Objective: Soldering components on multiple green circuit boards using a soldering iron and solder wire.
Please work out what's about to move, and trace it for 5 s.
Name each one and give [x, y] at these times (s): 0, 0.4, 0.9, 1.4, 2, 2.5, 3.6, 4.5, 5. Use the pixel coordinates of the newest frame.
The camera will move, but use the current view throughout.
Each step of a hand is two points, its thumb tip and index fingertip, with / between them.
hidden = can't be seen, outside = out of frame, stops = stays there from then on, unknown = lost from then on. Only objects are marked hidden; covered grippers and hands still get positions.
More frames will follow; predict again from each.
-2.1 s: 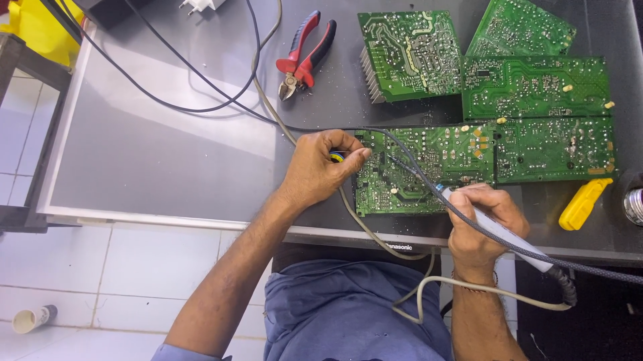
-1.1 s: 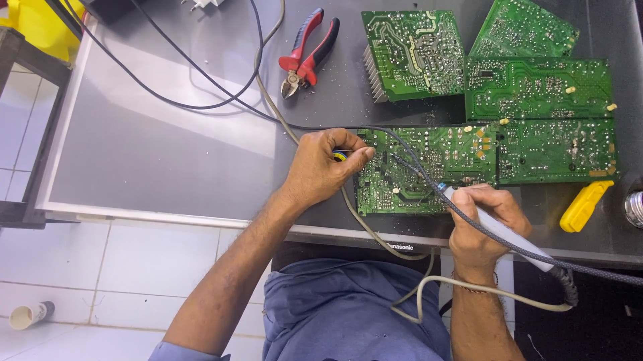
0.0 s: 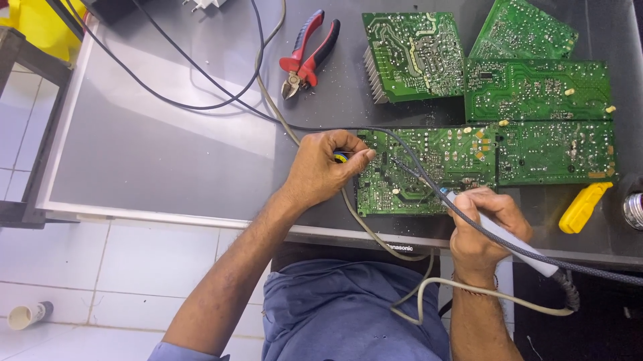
left hand: [374, 152]/[366, 159] [374, 155]/[367, 160] [376, 157]/[369, 160] [375, 154]/[366, 159] [381, 150]/[378, 153] stops

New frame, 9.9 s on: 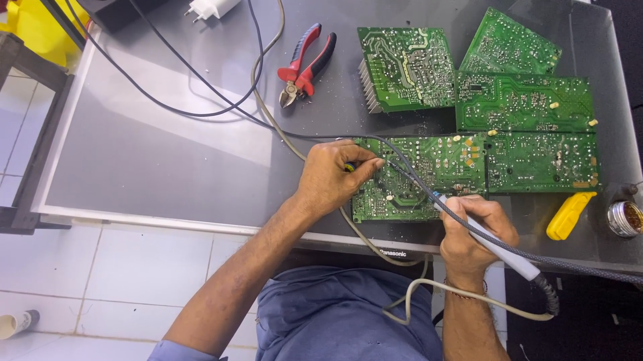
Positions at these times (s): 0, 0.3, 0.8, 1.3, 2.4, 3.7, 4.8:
gray soldering iron: [470, 223] [470, 222] [471, 223] [474, 222] [471, 221] [485, 232] [524, 248]
yellow and blue solder wire spool: [350, 167] [350, 166] [349, 166] [349, 166] [349, 163] [347, 164] [418, 249]
left hand: [380, 159]/[378, 160] [380, 160]/[378, 159] [378, 158]/[377, 158] [379, 156]/[375, 159] [380, 153]/[376, 154] [376, 153]/[373, 157] [458, 233]/[451, 242]
right hand: [452, 198]/[458, 205] [454, 199]/[460, 204] [454, 199]/[460, 205] [457, 199]/[462, 203] [456, 197]/[462, 202] [456, 211]/[473, 211] [490, 258]/[522, 228]

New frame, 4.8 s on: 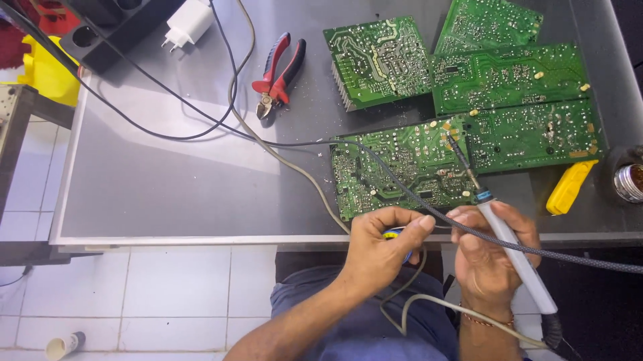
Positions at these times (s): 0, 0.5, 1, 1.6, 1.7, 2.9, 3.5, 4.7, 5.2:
gray soldering iron: [499, 228] [493, 230] [495, 225] [493, 199] [496, 191] [478, 190] [474, 188] stops
yellow and blue solder wire spool: [395, 241] [394, 239] [366, 208] [317, 141] [316, 141] [312, 141] stops
left hand: [431, 221]/[428, 230] [434, 229]/[431, 232] [388, 214]/[393, 206] [349, 136]/[344, 146] [345, 136]/[341, 144] [340, 139]/[335, 140] stops
right hand: [467, 242]/[496, 208] [448, 231]/[487, 209] [451, 227]/[490, 203] [474, 198]/[480, 181] [476, 187]/[477, 172] [461, 173]/[463, 174] [454, 170]/[457, 172] stops

